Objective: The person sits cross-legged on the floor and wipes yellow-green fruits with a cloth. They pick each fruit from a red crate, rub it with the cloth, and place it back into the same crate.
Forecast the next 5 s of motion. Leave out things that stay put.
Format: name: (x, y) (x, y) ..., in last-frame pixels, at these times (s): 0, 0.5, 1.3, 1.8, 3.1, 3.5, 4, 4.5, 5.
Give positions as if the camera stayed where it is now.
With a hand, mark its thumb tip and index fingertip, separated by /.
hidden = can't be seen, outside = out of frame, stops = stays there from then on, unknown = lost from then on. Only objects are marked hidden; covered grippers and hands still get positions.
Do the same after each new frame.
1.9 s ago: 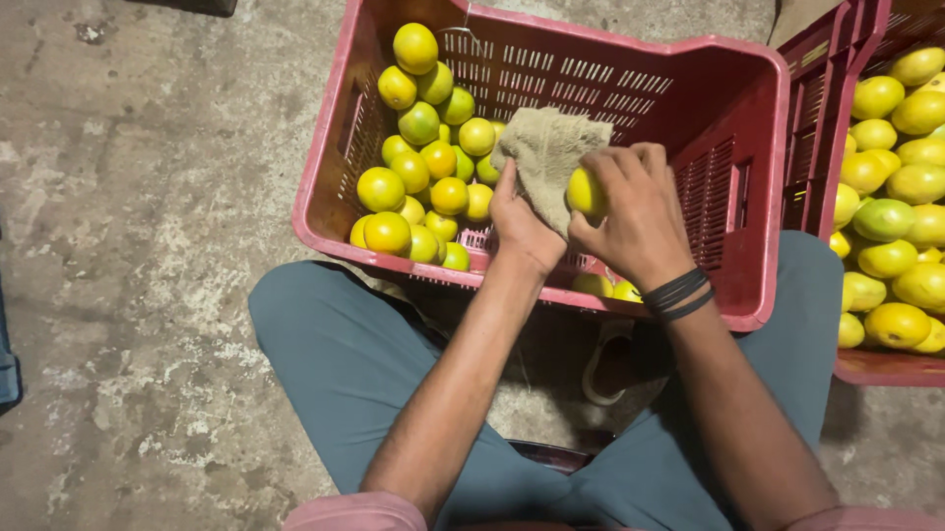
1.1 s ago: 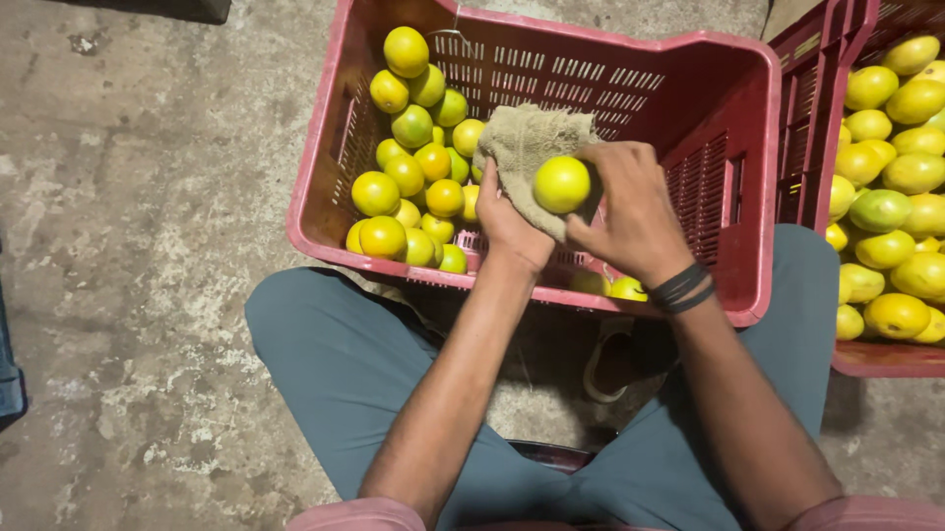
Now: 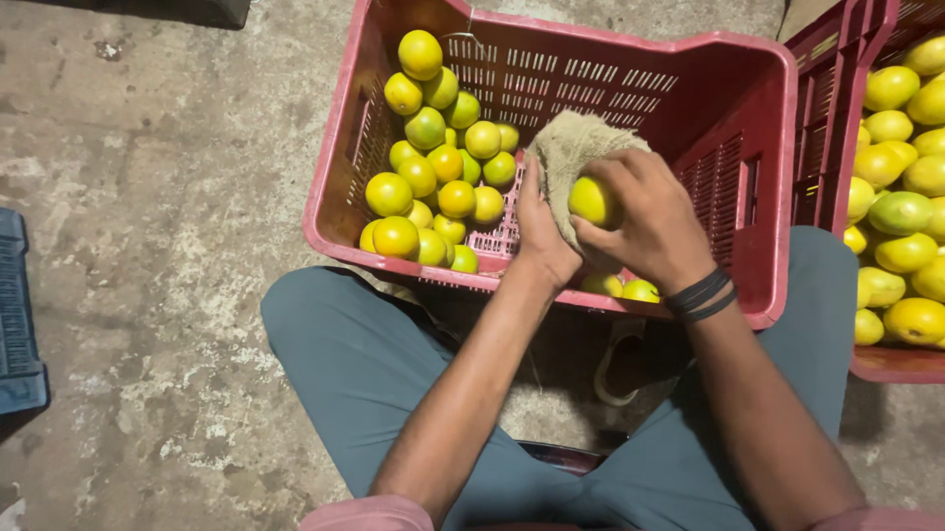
beige cloth: (573, 162) (555, 160) (576, 197) (592, 182) (561, 182) (554, 178) (564, 177) (579, 178) (557, 167)
yellow citrus fruit: (388, 195) (388, 195) (388, 195) (379, 189) (579, 220) (575, 194) (584, 207) (589, 220) (581, 192)
left hand: (524, 153)/(580, 137) (505, 154)/(552, 128) (516, 162)/(568, 149) (521, 187)/(557, 185) (516, 159)/(564, 145) (524, 167)/(567, 156) (521, 164)/(569, 149) (536, 170)/(581, 160) (499, 160)/(556, 140)
right hand: (581, 219)/(593, 168) (577, 228)/(588, 164) (774, 110)/(769, 87) (384, 201)/(367, 165) (582, 233)/(572, 193) (583, 217)/(587, 162) (600, 177)/(606, 167) (590, 218)/(586, 208) (588, 219)/(592, 166)

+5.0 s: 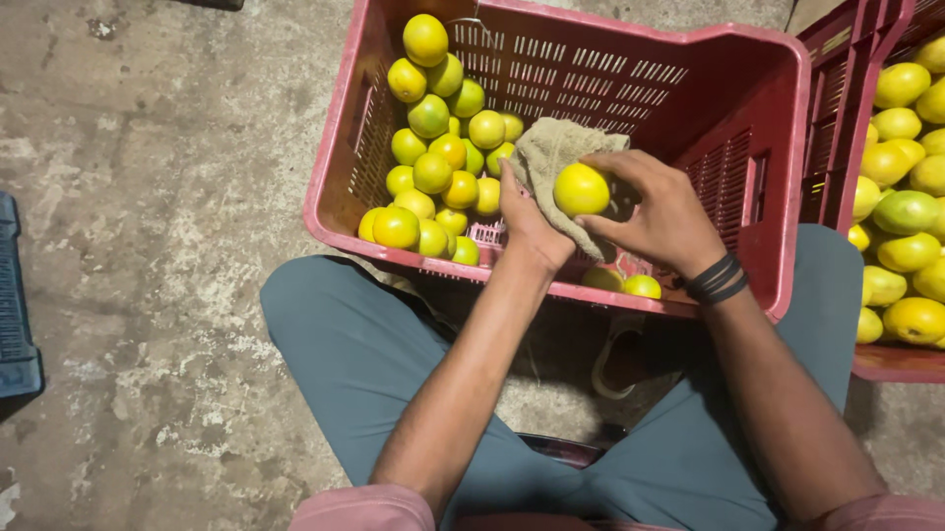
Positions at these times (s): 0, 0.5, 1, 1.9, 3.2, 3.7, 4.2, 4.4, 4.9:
yellow citrus fruit: (582, 190) (580, 189) (576, 188) (574, 184) (583, 205) (566, 172) (572, 184) (576, 173) (582, 188)
left hand: (500, 156)/(558, 137) (499, 159)/(552, 134) (505, 151)/(563, 129) (509, 159)/(551, 138) (520, 154)/(571, 141) (504, 163)/(546, 136) (511, 163)/(550, 141) (513, 160)/(552, 138) (524, 158)/(564, 143)
right hand: (589, 217)/(594, 165) (586, 212)/(590, 165) (618, 162)/(622, 168) (567, 205)/(577, 159) (579, 213)/(587, 178) (573, 208)/(588, 147) (582, 191)/(600, 148) (571, 193)/(590, 139) (594, 176)/(599, 146)

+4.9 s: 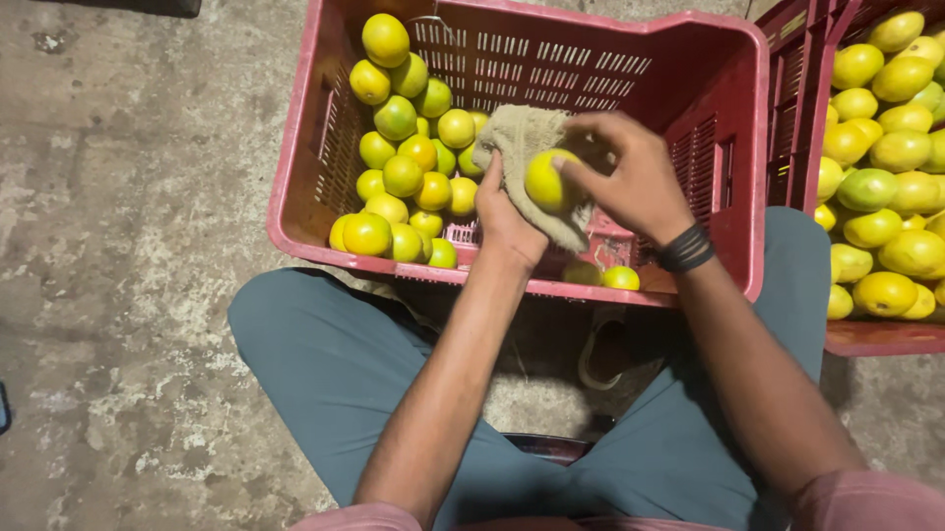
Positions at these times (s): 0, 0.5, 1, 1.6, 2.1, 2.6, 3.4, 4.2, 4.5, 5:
beige cloth: (529, 153) (536, 149) (544, 138) (527, 138) (516, 140) (512, 148) (518, 142) (544, 183) (559, 194) (558, 189)
yellow citrus fruit: (554, 180) (557, 187) (551, 193) (549, 178) (540, 164) (533, 164) (544, 170) hidden hidden hidden
left hand: (495, 152)/(534, 134) (497, 149)/(538, 132) (505, 144)/(556, 146) (471, 148)/(525, 122) (465, 147)/(514, 115) (465, 152)/(510, 119) (476, 148)/(521, 124) (488, 159)/(527, 138) (505, 167)/(546, 154) (509, 187)/(552, 187)
right hand: (564, 167)/(567, 137) (562, 177)/(569, 133) (542, 212)/(540, 162) (536, 203)/(551, 149) (539, 197)/(551, 135) (544, 202)/(551, 132) (535, 204)/(555, 139) (867, 77)/(814, 81) (542, 59)/(534, 26) (406, 203)/(381, 177)

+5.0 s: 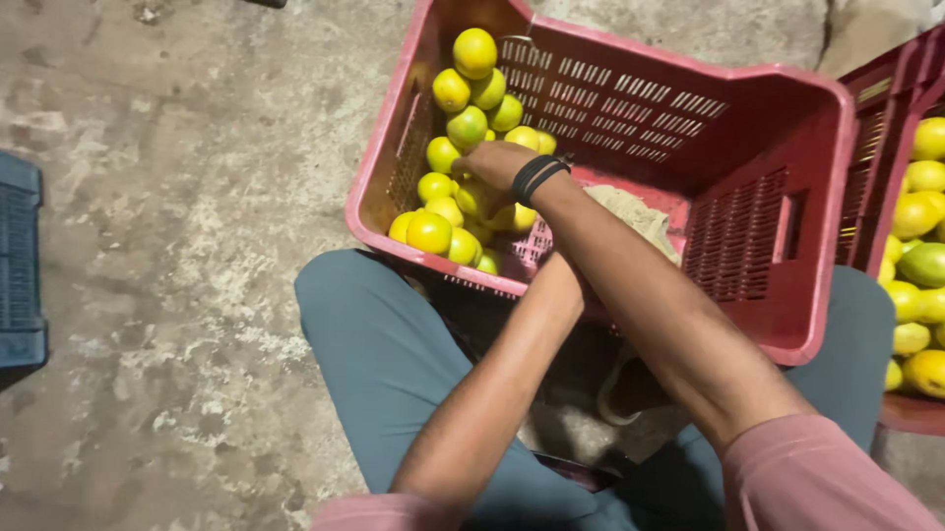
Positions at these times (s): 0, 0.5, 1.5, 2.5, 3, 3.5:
beige cloth: (632, 221) (610, 214) (615, 186) (606, 187) (621, 195) (615, 187)
yellow-green citrus fruit: (472, 174) (666, 237) (636, 224) (622, 204) (636, 244) (628, 226)
left hand: (583, 211)/(626, 218) (573, 185)/(624, 177) (575, 173)/(629, 164) (570, 179)/(618, 165) (575, 177)/(623, 166) (578, 182)/(621, 173)
right hand: (481, 207)/(462, 179) (659, 264)/(660, 199) (631, 243)/(643, 194) (634, 235)/(653, 175) (651, 230)/(639, 223) (631, 247)/(640, 200)

